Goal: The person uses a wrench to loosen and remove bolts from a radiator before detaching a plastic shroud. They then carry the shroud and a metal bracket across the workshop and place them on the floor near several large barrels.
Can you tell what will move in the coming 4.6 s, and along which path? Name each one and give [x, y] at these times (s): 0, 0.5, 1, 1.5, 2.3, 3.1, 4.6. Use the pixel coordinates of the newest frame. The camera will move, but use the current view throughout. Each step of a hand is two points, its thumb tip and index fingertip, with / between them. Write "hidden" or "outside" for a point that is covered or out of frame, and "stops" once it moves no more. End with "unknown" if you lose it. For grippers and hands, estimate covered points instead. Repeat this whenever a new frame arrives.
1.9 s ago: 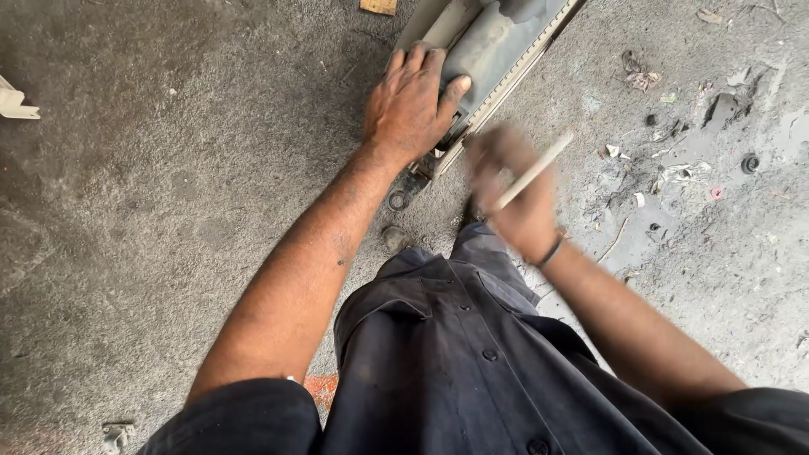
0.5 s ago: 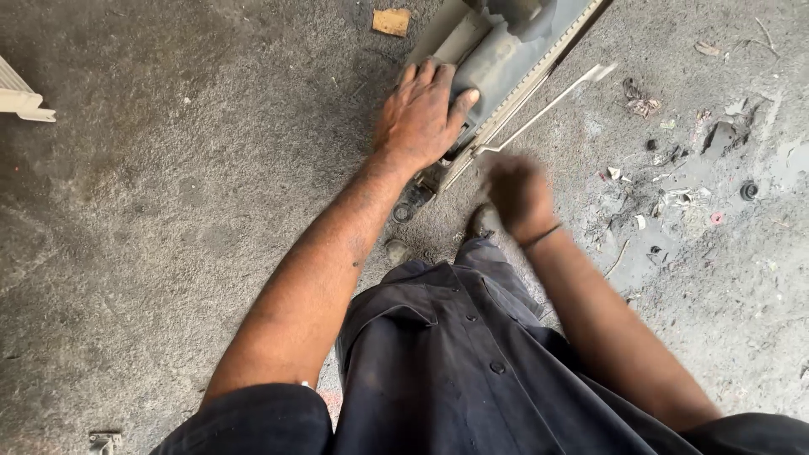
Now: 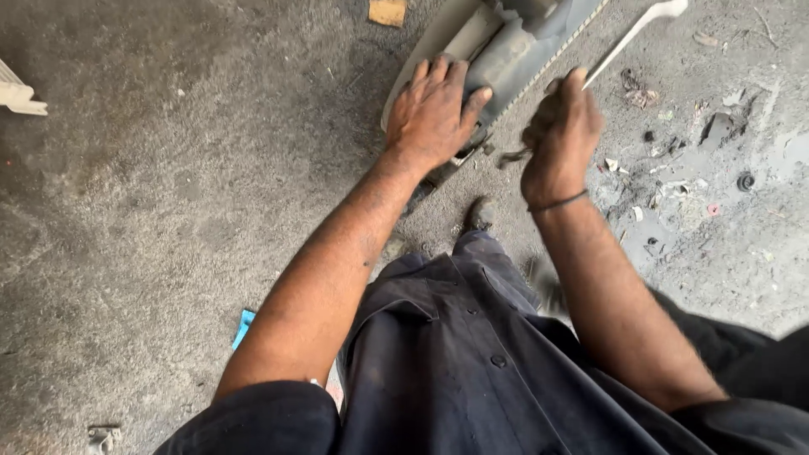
silver offset ring wrench: [589, 80] [513, 146] [517, 135] [519, 143] [566, 163] [685, 112] [478, 32]
grey radiator with beige plastic shroud: [508, 61] [507, 61] [505, 64] [504, 68] [524, 60] [577, 12] outside
left hand: [488, 93]/[459, 65] [487, 92]/[459, 64] [479, 86]/[452, 64] [442, 76]/[432, 86] [460, 89]/[448, 89] [431, 96]/[435, 112] [442, 121]/[439, 93]
right hand: [577, 75]/[556, 100] [499, 137]/[485, 164] [504, 139]/[490, 156] [491, 144]/[492, 144] [527, 179]/[529, 173] [677, 135]/[695, 113] outside

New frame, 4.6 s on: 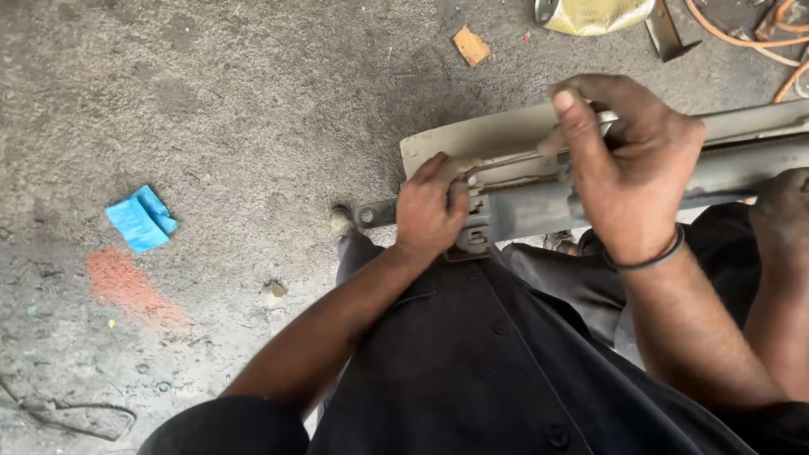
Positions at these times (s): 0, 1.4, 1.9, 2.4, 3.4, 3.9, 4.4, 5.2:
silver offset ring wrench: [537, 153] [538, 155] [543, 140] [522, 151] [491, 169] [526, 165] [546, 153] [534, 152]
grey radiator with beige plastic shroud: [670, 171] [607, 177] [715, 152] [676, 159] [699, 157] [689, 173] [700, 183] [683, 179]
left hand: [457, 181]/[471, 159] [464, 185]/[467, 167] [458, 181]/[466, 164] [457, 186]/[464, 166] [460, 183]/[459, 164] [456, 190]/[464, 174] [485, 194]/[470, 175] [469, 175]/[473, 166]
right hand: [559, 95]/[563, 89] [522, 80]/[561, 63] [550, 93]/[578, 91] [517, 138]/[518, 131] [661, 97]/[672, 97] [589, 57]/[596, 34] [611, 115]/[608, 130] [559, 79]/[575, 78]

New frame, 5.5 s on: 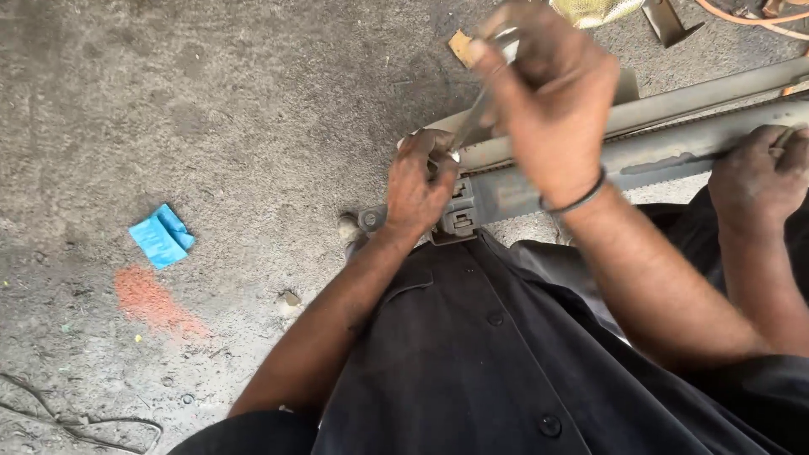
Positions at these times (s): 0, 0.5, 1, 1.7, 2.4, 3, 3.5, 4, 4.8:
silver offset ring wrench: [480, 106] [366, 128] [430, 147] [527, 124] [368, 137] [546, 110] [535, 120] [382, 167] [458, 103]
grey radiator with beige plastic shroud: [651, 139] [648, 142] [650, 139] [680, 123] [641, 144] [679, 128] [659, 134] [644, 138] [637, 144]
left hand: [445, 161]/[447, 145] [448, 189]/[450, 165] [429, 174]/[432, 157] [426, 158]/[449, 143] [425, 150]/[409, 138] [432, 156]/[451, 140] [433, 151]/[452, 140] [454, 155]/[451, 139] [452, 162]/[450, 154]
right hand: [465, 56]/[477, 28] [331, 131]/[337, 116] [309, 128]/[316, 118] [591, 68]/[586, 65] [344, 135]/[353, 113] [594, 56]/[591, 55] [589, 78]/[578, 80] [408, 159]/[437, 160] [460, 133]/[469, 122]

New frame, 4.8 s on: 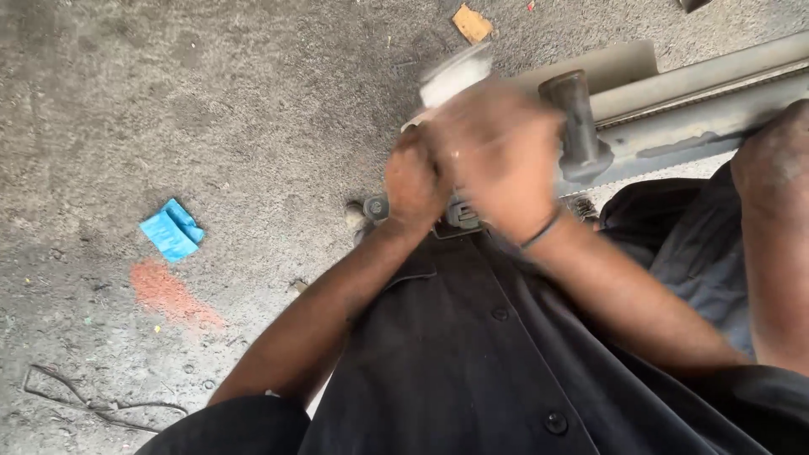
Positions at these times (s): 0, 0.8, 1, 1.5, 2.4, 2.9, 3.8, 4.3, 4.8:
silver offset ring wrench: [455, 91] [542, 109] [556, 88] [537, 105] [530, 86] [548, 94] [499, 98] [555, 78] [526, 87]
grey radiator with beige plastic shroud: [651, 126] [663, 122] [673, 120] [662, 121] [658, 123] [658, 118] [650, 123] [663, 121] [648, 115]
left hand: [453, 150]/[451, 142] [439, 143]/[456, 131] [438, 143]/[455, 123] [439, 145]/[455, 129] [434, 137]/[450, 119] [435, 148]/[453, 116] [439, 142]/[445, 125] [436, 145]/[448, 118] [439, 138]/[449, 130]
right hand: [458, 124]/[468, 111] [614, 53]/[585, 61] [626, 44]/[598, 55] [610, 50]/[583, 57] [571, 52]/[551, 73] [617, 48]/[582, 67] [495, 111]/[492, 119] [617, 35]/[582, 56] [547, 70]/[537, 68]

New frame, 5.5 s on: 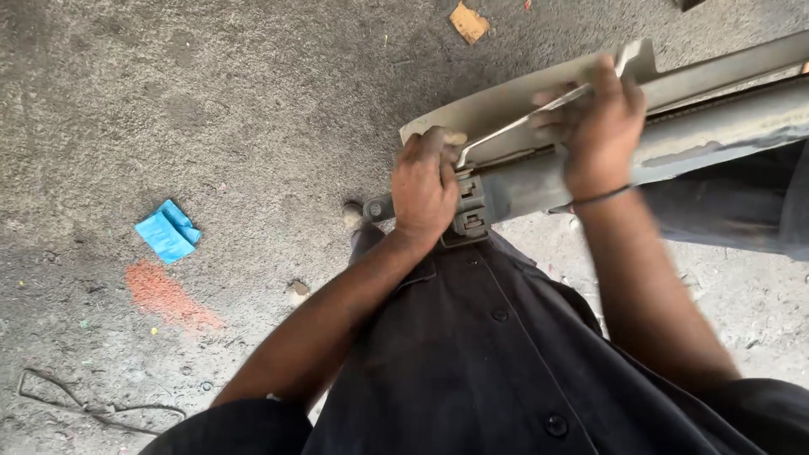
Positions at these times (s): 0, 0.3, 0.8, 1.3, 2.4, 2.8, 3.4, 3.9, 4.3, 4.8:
silver offset ring wrench: [541, 111] [585, 91] [579, 104] [586, 98] [582, 98] [587, 99] [582, 105] [576, 105] [580, 101] [575, 111]
grey radiator with beige plastic shroud: [655, 126] [686, 120] [684, 129] [683, 117] [684, 113] [686, 115] [684, 125] [678, 126] [685, 123] [677, 138]
left hand: [439, 154]/[453, 140] [447, 143]/[448, 140] [463, 160]/[448, 164] [464, 163]/[442, 174] [470, 157]/[435, 173] [463, 159]/[445, 173] [474, 162]/[444, 165] [473, 157]/[453, 164] [473, 152]/[440, 162] [471, 158]/[455, 155]
right hand: [593, 72]/[566, 88] [675, 45]/[630, 62] [664, 54]/[623, 72] [672, 52]/[625, 73] [665, 51]/[623, 73] [665, 52]/[625, 76] [656, 58]/[619, 81] [654, 47]/[620, 69] [653, 50]/[621, 70] [645, 56]/[617, 74]

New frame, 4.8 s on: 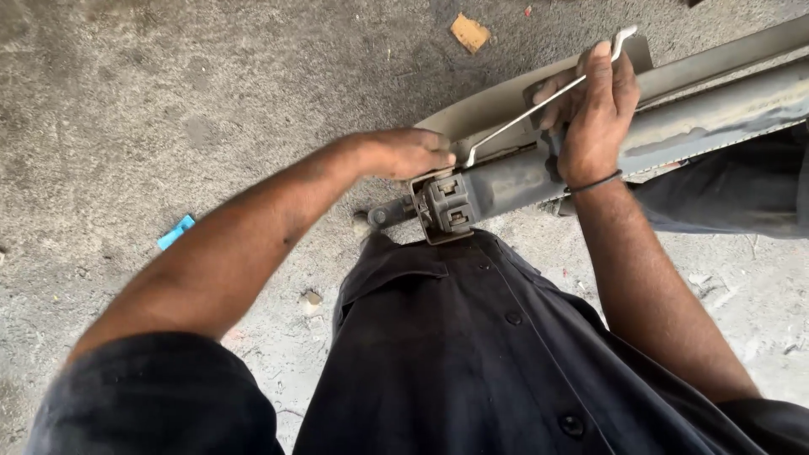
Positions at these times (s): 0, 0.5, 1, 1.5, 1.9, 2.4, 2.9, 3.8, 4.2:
left hand: [452, 156]/[440, 154] [456, 155]/[427, 164] [465, 152]/[430, 169] [453, 153]/[437, 160] [458, 151]/[435, 163] [453, 152]/[438, 156] stops
right hand: [607, 43]/[586, 64] [612, 40]/[588, 65] [610, 39]/[587, 62] [610, 43]/[584, 68] [588, 60]/[570, 78] [531, 93]/[526, 105] stops

